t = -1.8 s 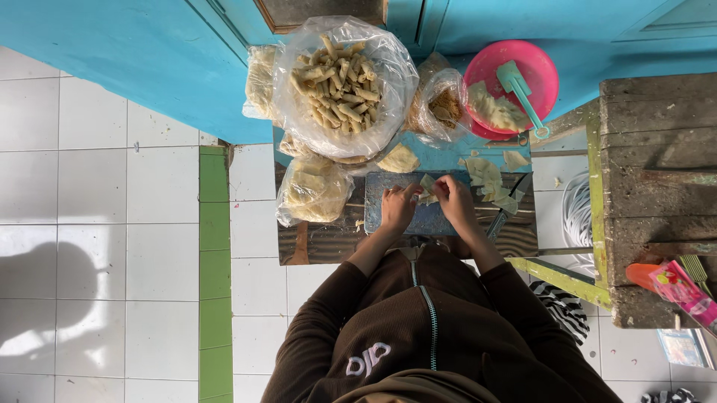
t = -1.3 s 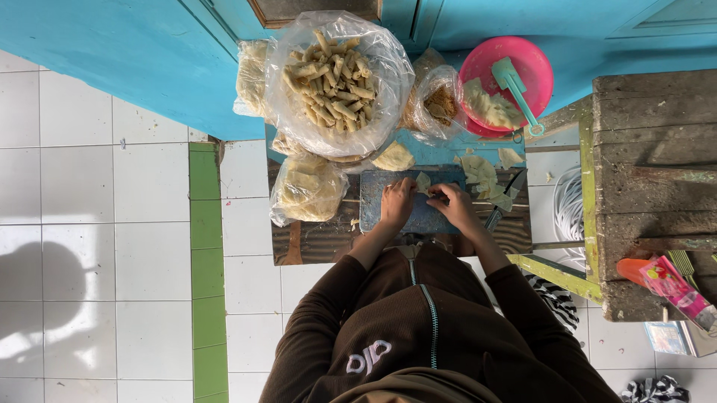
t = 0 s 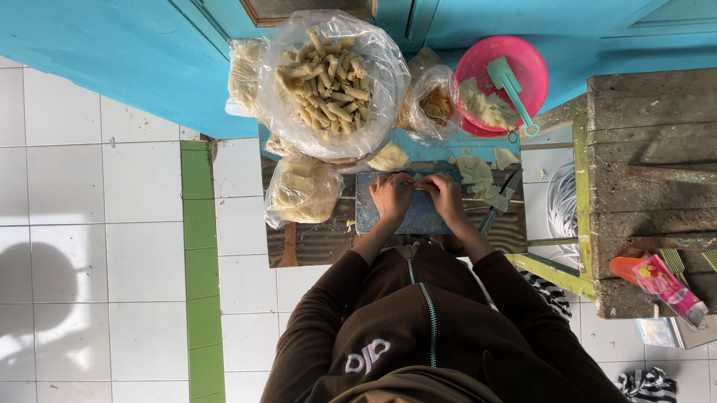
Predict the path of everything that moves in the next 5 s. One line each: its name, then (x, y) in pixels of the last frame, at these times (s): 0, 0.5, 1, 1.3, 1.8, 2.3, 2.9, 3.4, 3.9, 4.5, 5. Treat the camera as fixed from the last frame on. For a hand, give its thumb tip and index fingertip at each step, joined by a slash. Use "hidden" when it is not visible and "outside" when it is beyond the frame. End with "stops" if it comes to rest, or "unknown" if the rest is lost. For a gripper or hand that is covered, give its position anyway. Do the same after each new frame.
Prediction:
thin pale spring roll wrapper: (418, 180) (418, 182) (420, 181) (417, 181) (422, 173) (379, 50) hidden hidden hidden hidden hidden
small pale wrapper piece: hidden hidden hidden hidden hidden hidden (389, 155) (425, 161) hidden hidden hidden
left hand: (414, 186)/(411, 184) (415, 183)/(408, 182) (418, 183)/(410, 181) (416, 177)/(407, 177) (421, 238)/(427, 205) (421, 235)/(424, 204) (383, 158)/(378, 150) (389, 169)/(383, 160) (379, 165)/(368, 155) (381, 157)/(378, 157) (384, 159)/(382, 155)
right hand: (423, 184)/(424, 179) (419, 181)/(425, 176) (427, 182)/(425, 179) (433, 189)/(422, 178) (427, 175)/(420, 164) (397, 97)/(398, 86) (392, 156)/(394, 151) (435, 150)/(431, 150) (382, 163)/(385, 155) (386, 157)/(388, 153) (384, 155)/(388, 151)

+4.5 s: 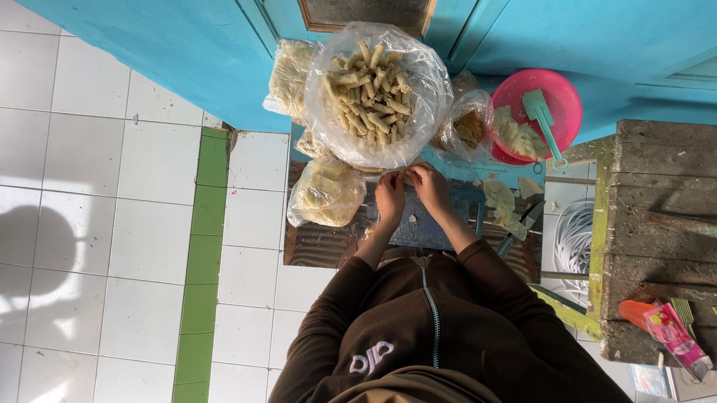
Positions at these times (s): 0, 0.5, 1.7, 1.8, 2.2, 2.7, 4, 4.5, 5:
thin pale spring roll wrapper: (403, 171) (404, 171) (431, 205) (435, 218) (436, 206) (437, 204) stops
left hand: (401, 170)/(397, 170) (403, 172)/(401, 169) (422, 197)/(420, 192) (430, 195)/(445, 204) (429, 202)/(428, 203) (427, 211)/(420, 203) (440, 230)/(444, 225) stops
right hand: (406, 171)/(408, 167) (405, 169)/(408, 165) (436, 211)/(432, 197) (436, 213)/(433, 196) (440, 209)/(445, 192) (439, 203)/(449, 189) (493, 150)/(498, 124) (489, 146)/(488, 124) (490, 148)/(500, 136)

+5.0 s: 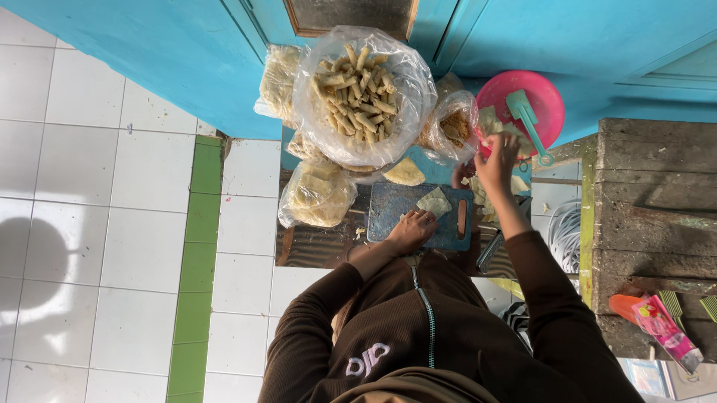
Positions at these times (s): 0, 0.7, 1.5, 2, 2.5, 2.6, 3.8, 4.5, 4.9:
small metal spoon: hidden hidden hidden hidden hidden hidden (460, 150) (448, 215) (449, 209)
left hand: (435, 232)/(438, 226) (424, 202)/(419, 191) (425, 201)/(420, 188) (424, 203)/(418, 190) (426, 204)/(418, 196) (425, 205)/(418, 196) (428, 209)/(421, 199) (423, 214)/(419, 197) (422, 213)/(420, 196)
right hand: (479, 148)/(488, 137) (456, 207)/(438, 190) (458, 210)/(432, 194) (468, 208)/(448, 209) (470, 143)/(486, 133) (469, 149)/(479, 143) (464, 156)/(468, 152) (463, 225)/(466, 220) (468, 221)/(471, 217)

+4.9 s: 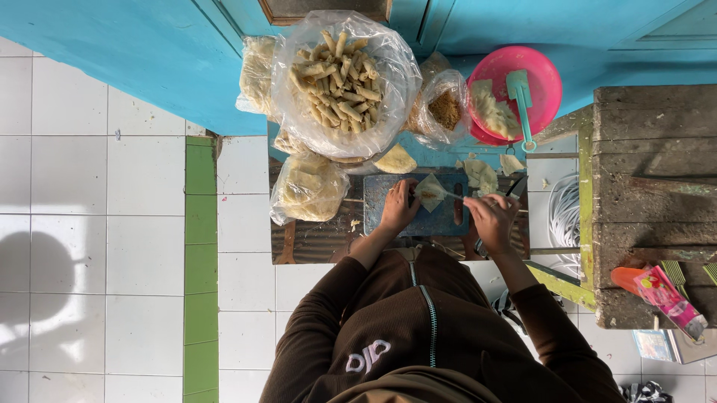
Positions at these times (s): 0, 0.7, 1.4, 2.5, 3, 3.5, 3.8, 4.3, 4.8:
thin pale spring roll wrapper: (429, 193) (431, 192) (430, 189) (428, 186) (428, 187) (427, 182) (429, 175) (428, 173) (401, 104)
left hand: (419, 198)/(415, 182) (415, 204)/(416, 187) (422, 195)/(421, 193) (425, 191)/(419, 190) (421, 194)/(421, 190) (423, 181)/(414, 178) (408, 178)/(402, 174) (402, 182)/(397, 178) (386, 171)/(371, 164)
right hand: (466, 203)/(468, 199) (440, 192)/(450, 189) (439, 209)/(437, 194) (431, 193)/(436, 192) (431, 194)/(432, 190) (438, 201)/(433, 184) (440, 182)/(437, 161) (433, 178)/(434, 163) (413, 119)/(416, 106)

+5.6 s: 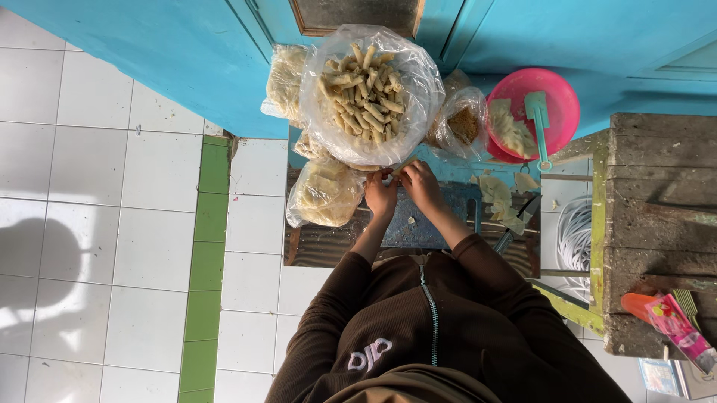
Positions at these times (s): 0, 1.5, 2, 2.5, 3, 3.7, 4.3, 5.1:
thin pale spring roll wrapper: (398, 171) (440, 162) (441, 202) (446, 200) (446, 200) (447, 201) (440, 201) (441, 202)
left hand: (398, 177)/(390, 167) (397, 172)/(389, 166) (427, 205)/(417, 194) (437, 201)/(431, 195) (438, 202)/(432, 195) (440, 204)/(432, 198) (436, 206)/(428, 192) (436, 204)/(429, 193)
right hand: (401, 176)/(402, 170) (443, 156)/(448, 155) (456, 205)/(463, 197) (497, 164)/(510, 139) (484, 138)/(490, 108) (475, 163)/(482, 151) (459, 209)/(450, 189) (463, 208)/(455, 199)

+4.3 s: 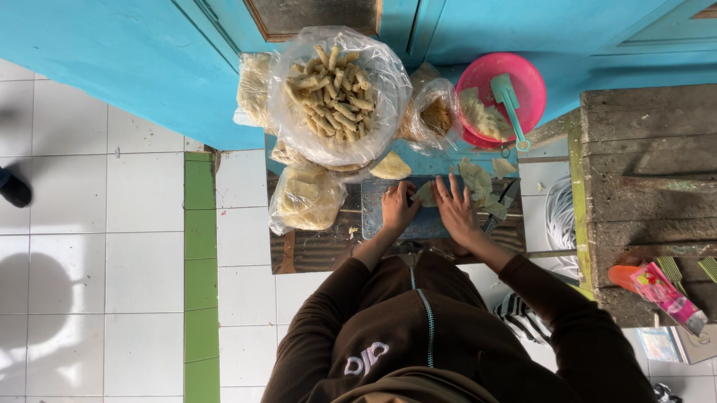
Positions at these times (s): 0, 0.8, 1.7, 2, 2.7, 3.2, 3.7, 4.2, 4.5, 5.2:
small metal spoon: hidden hidden hidden (450, 138) (447, 137) (449, 154) (447, 203) (449, 194) (457, 129) hidden
right hand: (445, 200)/(434, 181) (449, 199)/(441, 190) (451, 199)/(444, 190) (448, 144)/(457, 135) (452, 137)/(453, 133) (465, 168)/(465, 165) (464, 214)/(465, 210) (471, 206)/(471, 204) (469, 142)/(472, 140) (434, 200)/(441, 196)

